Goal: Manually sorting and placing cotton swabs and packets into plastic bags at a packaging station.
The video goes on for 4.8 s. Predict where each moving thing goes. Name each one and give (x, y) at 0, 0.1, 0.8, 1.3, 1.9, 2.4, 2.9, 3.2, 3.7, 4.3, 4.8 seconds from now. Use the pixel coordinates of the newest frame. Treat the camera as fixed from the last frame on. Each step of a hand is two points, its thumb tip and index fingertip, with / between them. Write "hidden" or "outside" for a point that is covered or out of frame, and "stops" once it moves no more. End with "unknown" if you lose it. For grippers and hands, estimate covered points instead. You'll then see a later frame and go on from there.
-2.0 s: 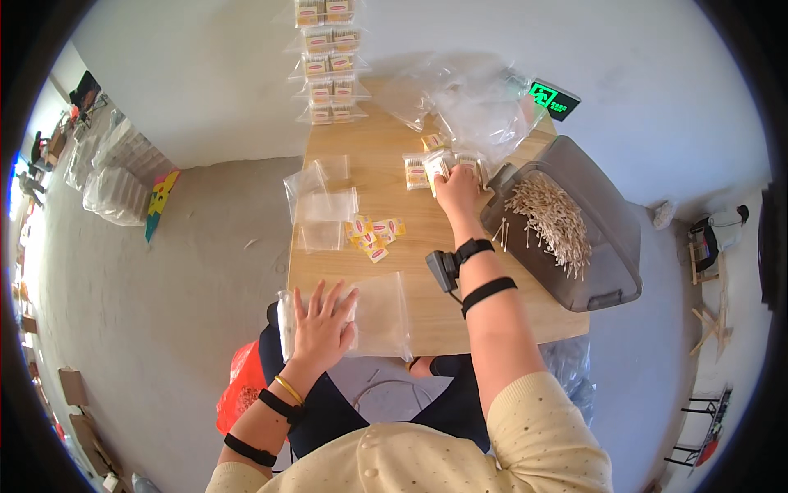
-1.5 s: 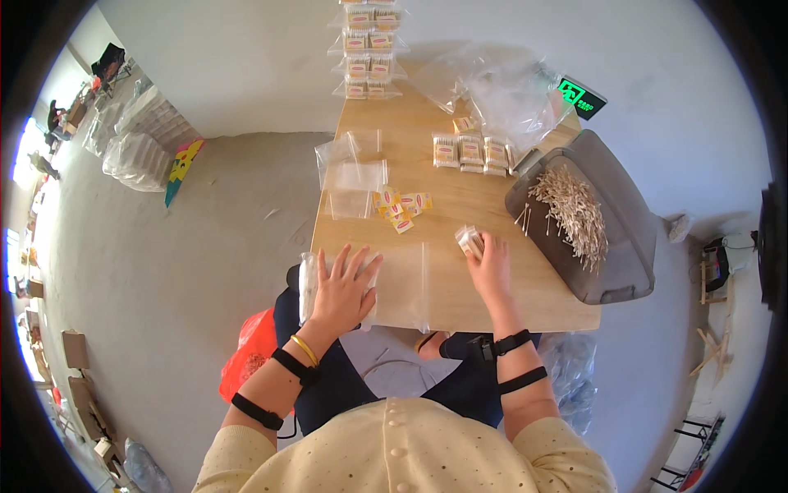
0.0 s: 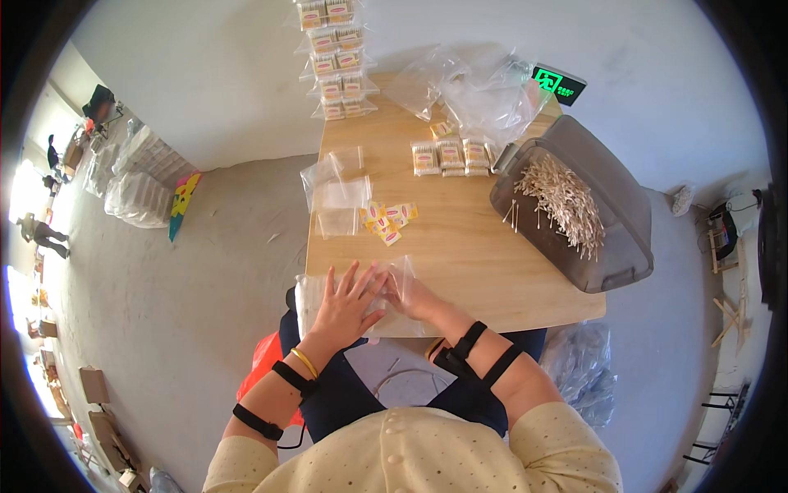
small cotton swab packet: (425, 158) (425, 158) (411, 151) (432, 210) (404, 314) (385, 313) (380, 317) (370, 312) (366, 320) hidden hidden
left hand: (385, 311)/(383, 273) (388, 311)/(385, 273) (390, 311)/(388, 275) (385, 308)/(382, 272) (389, 307)/(386, 268) (390, 313)/(386, 272) (395, 322)/(381, 289) (397, 332)/(384, 337) (409, 343)/(400, 344) (370, 325)/(363, 284) (370, 321)/(366, 283)
right hand: (379, 291)/(374, 276) (390, 290)/(386, 287) (415, 164)/(429, 155) (443, 226)/(449, 200) (402, 315)/(401, 304) (385, 317)/(379, 293) (381, 321)/(369, 307) (385, 318)/(376, 302) (379, 322)/(372, 300) (377, 324)/(370, 303) (371, 319)/(369, 297)

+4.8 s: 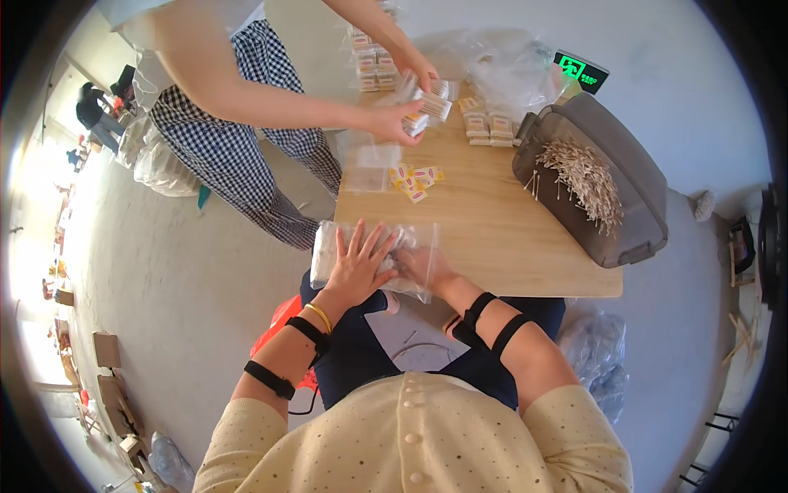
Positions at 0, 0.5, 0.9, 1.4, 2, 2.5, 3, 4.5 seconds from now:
small cotton swab packet: (477, 124) (477, 124) (477, 124) (477, 124) (477, 124) (479, 122) (494, 116) (417, 239)
left hand: (395, 273)/(394, 235) (401, 268)/(400, 232) (398, 266)/(401, 232) (397, 268)/(403, 231) (395, 259)/(396, 228) (400, 263)/(399, 230) (406, 263)/(404, 231) (416, 258)/(407, 218)
right hand: (395, 275)/(396, 254) (396, 290)/(398, 264) (394, 288)/(396, 265) (399, 268)/(404, 242) (430, 239)/(432, 237) (475, 129)/(486, 127) (495, 124)/(511, 122) (412, 238)/(406, 226)

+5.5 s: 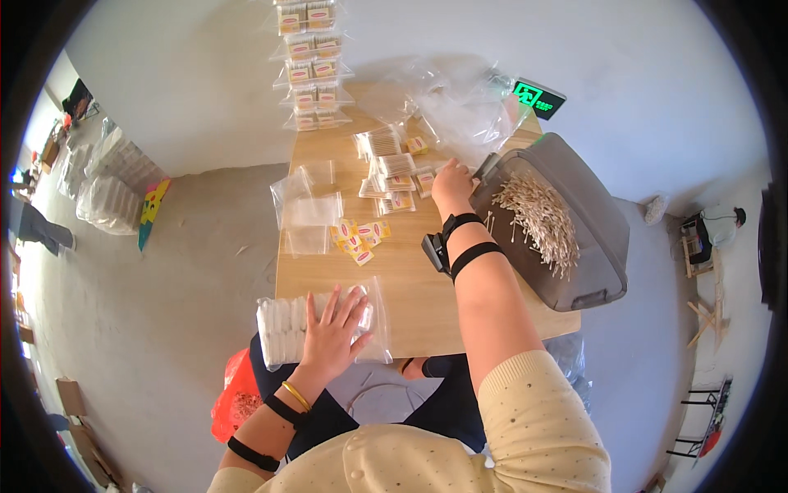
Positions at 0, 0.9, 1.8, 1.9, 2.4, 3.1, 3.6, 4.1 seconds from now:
small cotton swab packet: (427, 180) (425, 172) (360, 320) (354, 325) (351, 322) (351, 318) hidden hidden
left hand: (369, 334)/(364, 300) (371, 334)/(365, 300) (371, 333)/(357, 293) (370, 339)/(348, 304) (374, 347)/(366, 349) (376, 348)/(368, 349) (351, 339)/(334, 292) (353, 334)/(337, 291)
right hand: (444, 175)/(458, 167) (421, 177)/(437, 172) (360, 336)/(354, 322) (358, 339)/(349, 322) (353, 331)/(340, 321) (357, 326)/(351, 309) (355, 320)/(354, 315) (356, 317)/(358, 298)

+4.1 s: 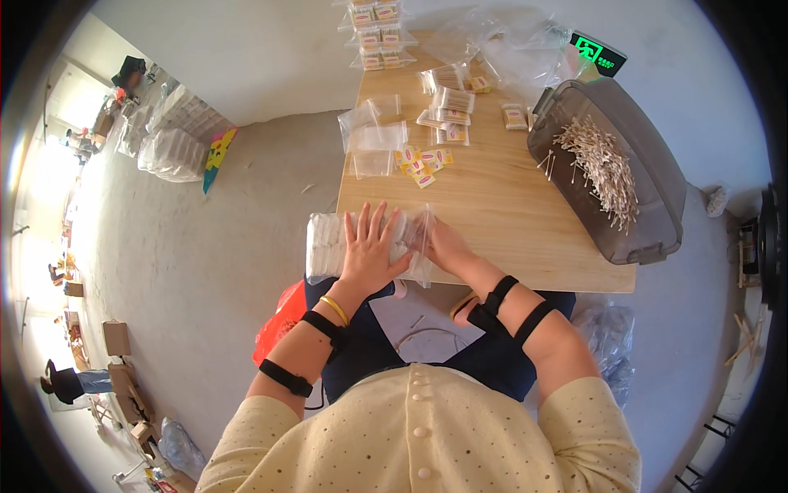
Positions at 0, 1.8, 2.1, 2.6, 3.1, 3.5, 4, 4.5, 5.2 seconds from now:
small cotton swab packet: (515, 116) (488, 164) (496, 169) (464, 206) (412, 237) (412, 233) (417, 232) hidden hidden
small cotton swab packet: hidden (471, 192) (471, 192) (468, 224) (415, 248) (414, 247) (417, 251) hidden hidden
left hand: (408, 256)/(396, 209) (408, 253)/(413, 222) (406, 248)/(411, 220) stops
right hand: (413, 241)/(417, 223) (482, 186)/(496, 161) (498, 182)/(512, 170) (460, 220)/(471, 207) (416, 238)/(402, 236) (418, 238)/(413, 230) (421, 231)/(416, 225) (418, 226)/(419, 213) (407, 266)/(409, 250)

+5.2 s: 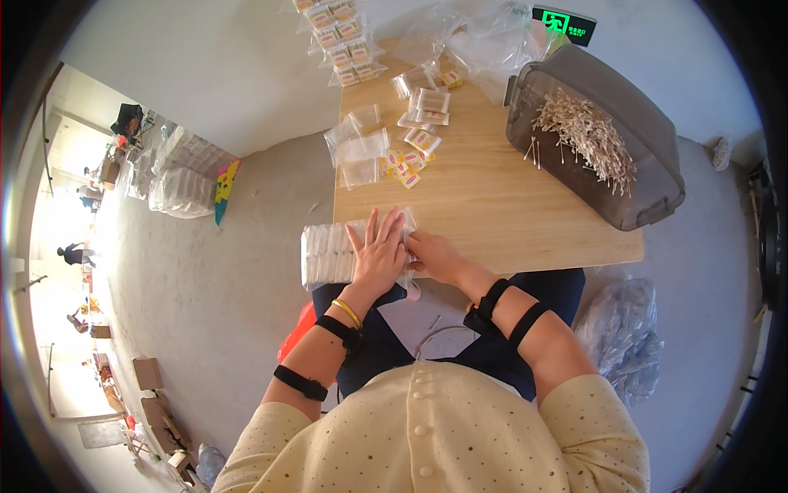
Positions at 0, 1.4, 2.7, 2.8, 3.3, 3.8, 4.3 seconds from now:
large clear zip bag: (357, 253) (362, 240) (356, 249) (356, 250) (351, 255) (355, 255) (380, 269)
left hand: (399, 247)/(400, 216) (422, 261)/(414, 255) (415, 267)/(402, 222) (414, 264)/(401, 222) (406, 266)/(397, 228) (400, 267)/(397, 232) (361, 237)/(369, 202)
right hand: (408, 267)/(408, 250) (419, 250)/(418, 240) (422, 270)/(410, 251) (412, 261)/(407, 235) (412, 255)/(409, 236) (414, 233)/(421, 231) (399, 212)/(396, 228)

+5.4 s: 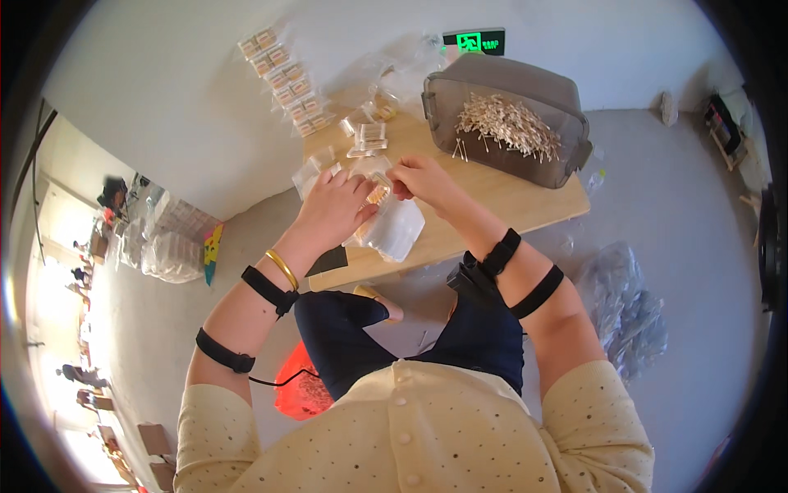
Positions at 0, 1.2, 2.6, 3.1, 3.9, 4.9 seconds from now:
large clear zip bag: (383, 213) (380, 215) (383, 220) (382, 221) (370, 219) (385, 237)
left hand: (374, 208)/(370, 190) (345, 230)/(334, 223) (364, 204)/(355, 201) (364, 199)/(357, 198) (333, 197)/(325, 209) (351, 261)/(356, 273)
right hand: (388, 171)/(391, 181) (384, 185)/(394, 175) (395, 192)/(393, 173) (397, 198)/(404, 190) (334, 169)/(337, 168) (429, 224)/(425, 203)

